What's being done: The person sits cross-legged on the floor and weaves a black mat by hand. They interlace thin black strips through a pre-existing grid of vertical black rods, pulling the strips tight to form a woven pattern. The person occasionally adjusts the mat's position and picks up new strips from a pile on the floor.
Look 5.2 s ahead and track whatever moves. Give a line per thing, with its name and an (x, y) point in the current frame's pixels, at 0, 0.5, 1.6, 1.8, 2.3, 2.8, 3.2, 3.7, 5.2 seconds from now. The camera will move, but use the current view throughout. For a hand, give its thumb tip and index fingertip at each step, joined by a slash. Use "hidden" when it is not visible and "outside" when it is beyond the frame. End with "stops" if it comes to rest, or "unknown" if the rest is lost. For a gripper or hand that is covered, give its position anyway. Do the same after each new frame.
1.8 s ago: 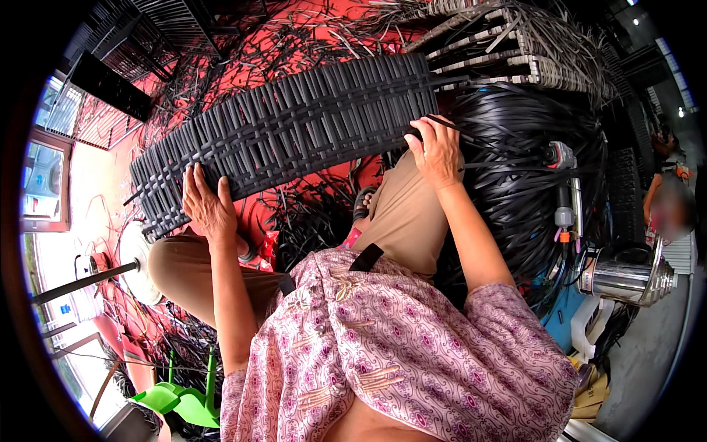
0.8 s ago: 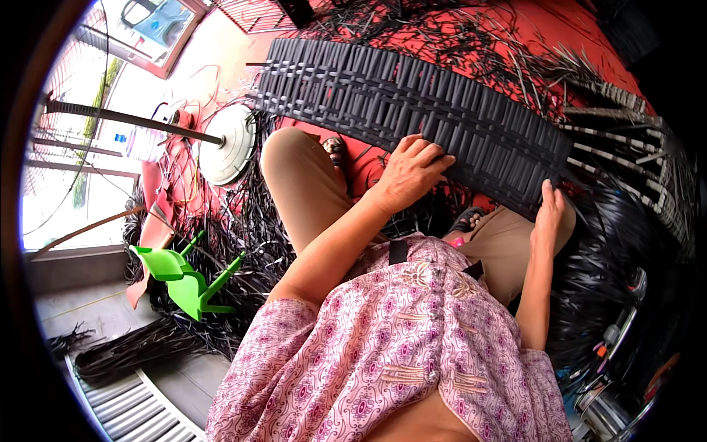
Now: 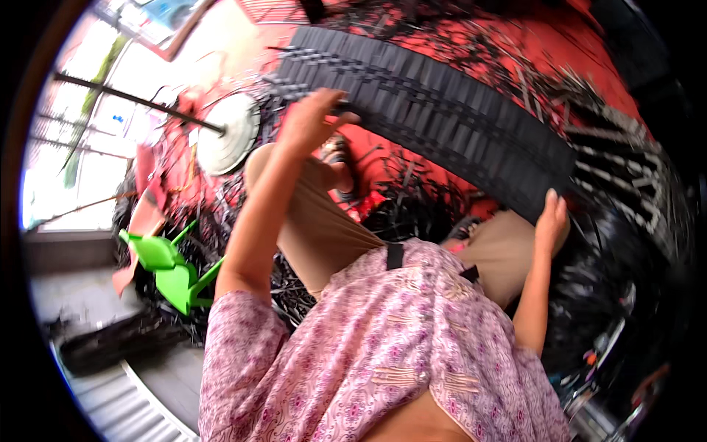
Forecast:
black woven mat panel: (436, 108) (428, 108) (413, 101) (420, 97) (397, 87) (392, 87) (390, 87) (386, 87) (374, 84)
left hand: (354, 118)/(345, 97) (258, 82)/(243, 71) (276, 80)/(278, 88) (277, 82)/(277, 86) (268, 83)/(266, 89) (266, 84)/(267, 87) (267, 84)/(267, 88) (262, 83)/(264, 87) (286, 102)/(281, 99)
right hand: (554, 191)/(553, 198) (547, 198)/(548, 194) (513, 191)/(526, 182) (364, 149)/(368, 122) (306, 114)/(308, 91) (305, 110)/(306, 89) (300, 109)/(305, 95) (303, 109)/(309, 97) (299, 109)/(308, 105)

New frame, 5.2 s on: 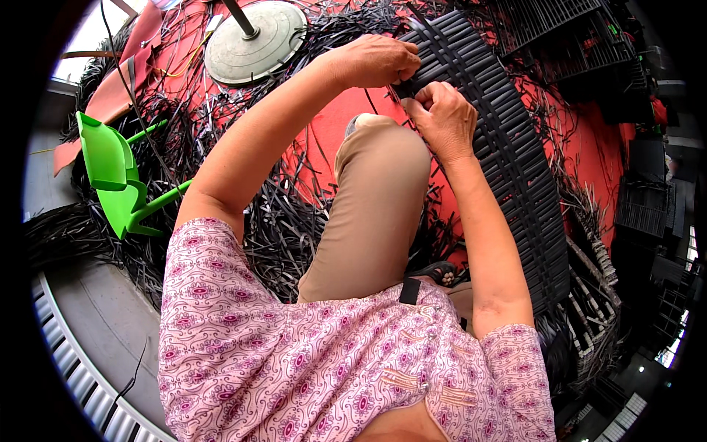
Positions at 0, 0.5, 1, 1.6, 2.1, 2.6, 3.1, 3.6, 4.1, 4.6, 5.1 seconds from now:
black woven mat panel: (508, 152) (506, 147) (502, 144) (503, 144) (502, 145) (504, 146) (504, 145) (512, 154) (515, 185) (525, 207) (526, 220)
left hand: (397, 78)/(398, 72) (398, 79)/(401, 78) (400, 79)/(402, 80) (397, 73)/(405, 73) (381, 38)/(374, 40) (372, 41)/(365, 36) (380, 79)/(409, 60) (388, 69)/(415, 53) (443, 145)/(473, 131) (465, 186)/(496, 170) (475, 224)/(495, 216)
right hand: (411, 101)/(424, 105) (411, 96)/(425, 100) (412, 98)/(424, 99) (405, 106)/(419, 105) (406, 107)/(418, 102) (404, 104)/(419, 86) (403, 105)/(417, 77) (486, 159)/(503, 148) (460, 174)/(477, 167) (497, 259)/(519, 248) (501, 258)/(510, 249)

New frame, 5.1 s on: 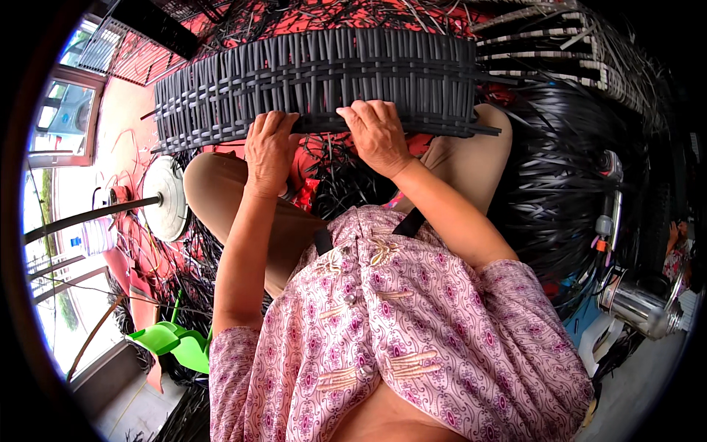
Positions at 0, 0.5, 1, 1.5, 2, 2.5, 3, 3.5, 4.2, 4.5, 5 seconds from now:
black woven mat panel: (313, 83) (314, 95) (322, 95) (335, 89) (337, 80) (333, 87) (333, 84) (326, 103) stops
bunch of thin black weaving strips: hidden hidden hidden hidden hidden hidden hidden (489, 232) (461, 116) (375, 161) (437, 201)
left hand: (296, 137)/(296, 115) (356, 154)/(354, 120) (363, 154)/(366, 126) (398, 152)/(409, 115) (396, 145)/(407, 112) (395, 146)/(405, 112) (393, 144)/(407, 111) (488, 171)/(495, 158) (362, 105)/(354, 106) (447, 202)/(440, 202) (414, 200)/(408, 196)
right hand: (353, 123)/(342, 110) (442, 152)/(443, 125) (443, 153)/(447, 129) (497, 188)/(527, 173) (480, 238)/(478, 240) (490, 250)/(488, 252) (462, 262)/(458, 265) (507, 247)/(497, 245) (540, 141)/(518, 139) (463, 194)/(455, 156) (456, 213)/(450, 207)

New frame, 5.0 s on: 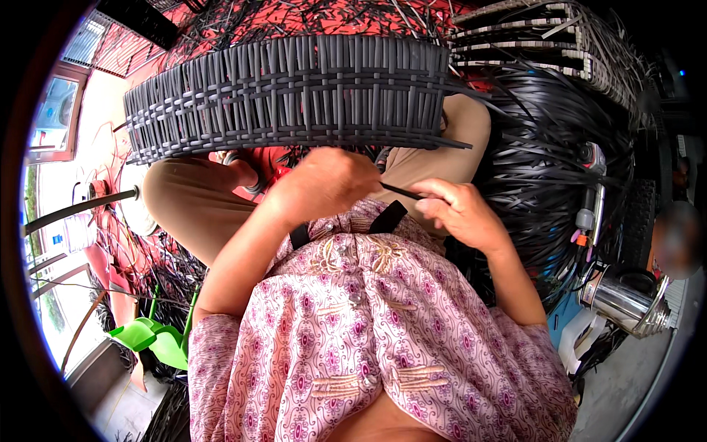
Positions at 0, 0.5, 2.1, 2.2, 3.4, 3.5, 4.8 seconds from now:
bunch of thin black weaving strips: (400, 191) (407, 166) (444, 113) (445, 113) (432, 120) (431, 120) (404, 107)
left hand: (373, 189)/(369, 186) (384, 174)/(387, 146) (422, 116)/(414, 101) (423, 116)/(414, 101) (419, 122)/(412, 108) (417, 123)/(411, 110) (389, 113)/(373, 106)
right hand: (420, 204)/(415, 197) (426, 179)/(427, 185) (452, 121)/(452, 121) (452, 120)/(451, 120) (443, 121)/(443, 121) (441, 121)/(441, 121) (409, 103)/(409, 105)

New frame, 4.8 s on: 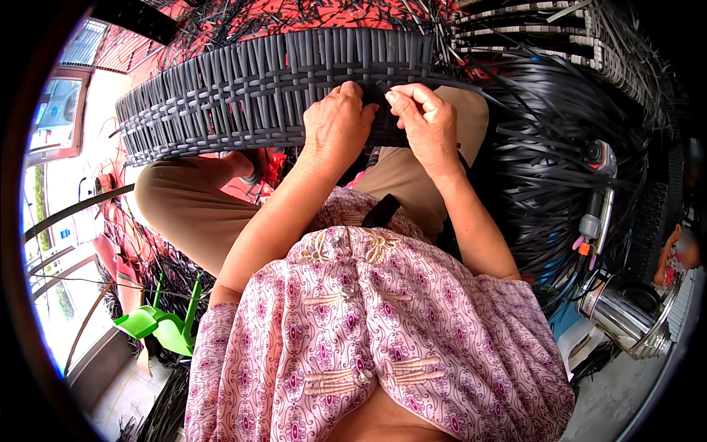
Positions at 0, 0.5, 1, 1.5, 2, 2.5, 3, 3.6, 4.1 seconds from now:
black woven mat panel: (272, 92) (269, 93) (265, 92) (261, 94) (264, 94) (265, 95) (258, 97) stops
bunch of thin black weaving strips: (384, 99) (369, 106) (363, 107) (345, 114) (345, 111) (339, 108) (321, 110) (321, 103) (316, 110)
left hand: (372, 106)/(355, 98) (363, 107)/(356, 95) (352, 111)/(346, 104) (324, 110)/(322, 108) (333, 108)/(326, 101) (335, 116)/(327, 102) (307, 118)/(304, 117) (311, 110)/(299, 107) (307, 112)/(300, 103)
right hand: (390, 96)/(391, 98) (378, 103)/(382, 106) (376, 104)/(383, 100) (355, 115)/(358, 112) (353, 110)/(358, 112) (346, 106)/(349, 106) (328, 106)/(337, 96) (325, 100)/(329, 100) (319, 105)/(327, 110)

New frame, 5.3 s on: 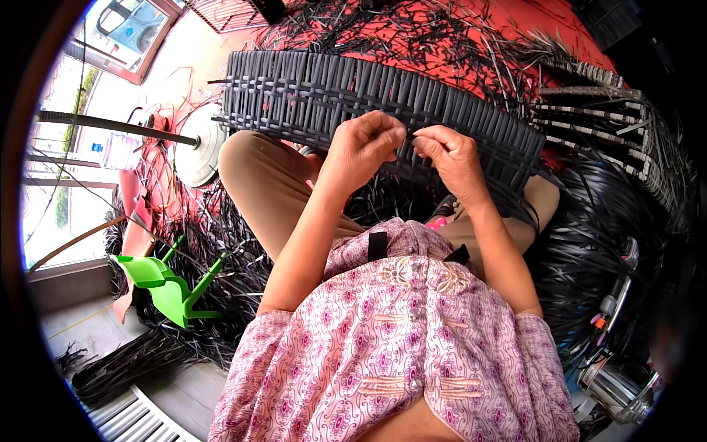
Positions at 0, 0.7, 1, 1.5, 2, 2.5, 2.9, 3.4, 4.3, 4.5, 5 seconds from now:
black woven mat panel: (389, 115) (386, 119) (387, 119) (385, 119) (384, 117) (376, 117) (383, 116) (382, 114) (370, 115) (370, 115) (379, 116)
bunch of thin black weaving strips: (410, 136) (443, 132) (417, 142) (412, 137) (412, 138) (371, 118) (391, 130) (384, 131) (356, 121) (345, 119) (365, 128)
left hand: (400, 132)/(399, 133) (406, 137)/(397, 130) (401, 136)/(400, 127) (403, 137)/(402, 126) (402, 139)/(399, 131) (361, 121)/(359, 115) (381, 130)/(371, 122) (376, 129)/(373, 121) (345, 124)/(342, 126) (338, 117)/(337, 120) (357, 129)/(351, 119)
right hand: (419, 141)/(417, 137) (450, 126)/(441, 127) (426, 140)/(425, 138) (422, 136)/(425, 140) (416, 138)/(420, 140) (379, 126)/(382, 118) (397, 127)/(395, 128) (391, 131)/(395, 132) (366, 121)/(368, 108) (347, 124)/(348, 118) (370, 127)/(373, 126)

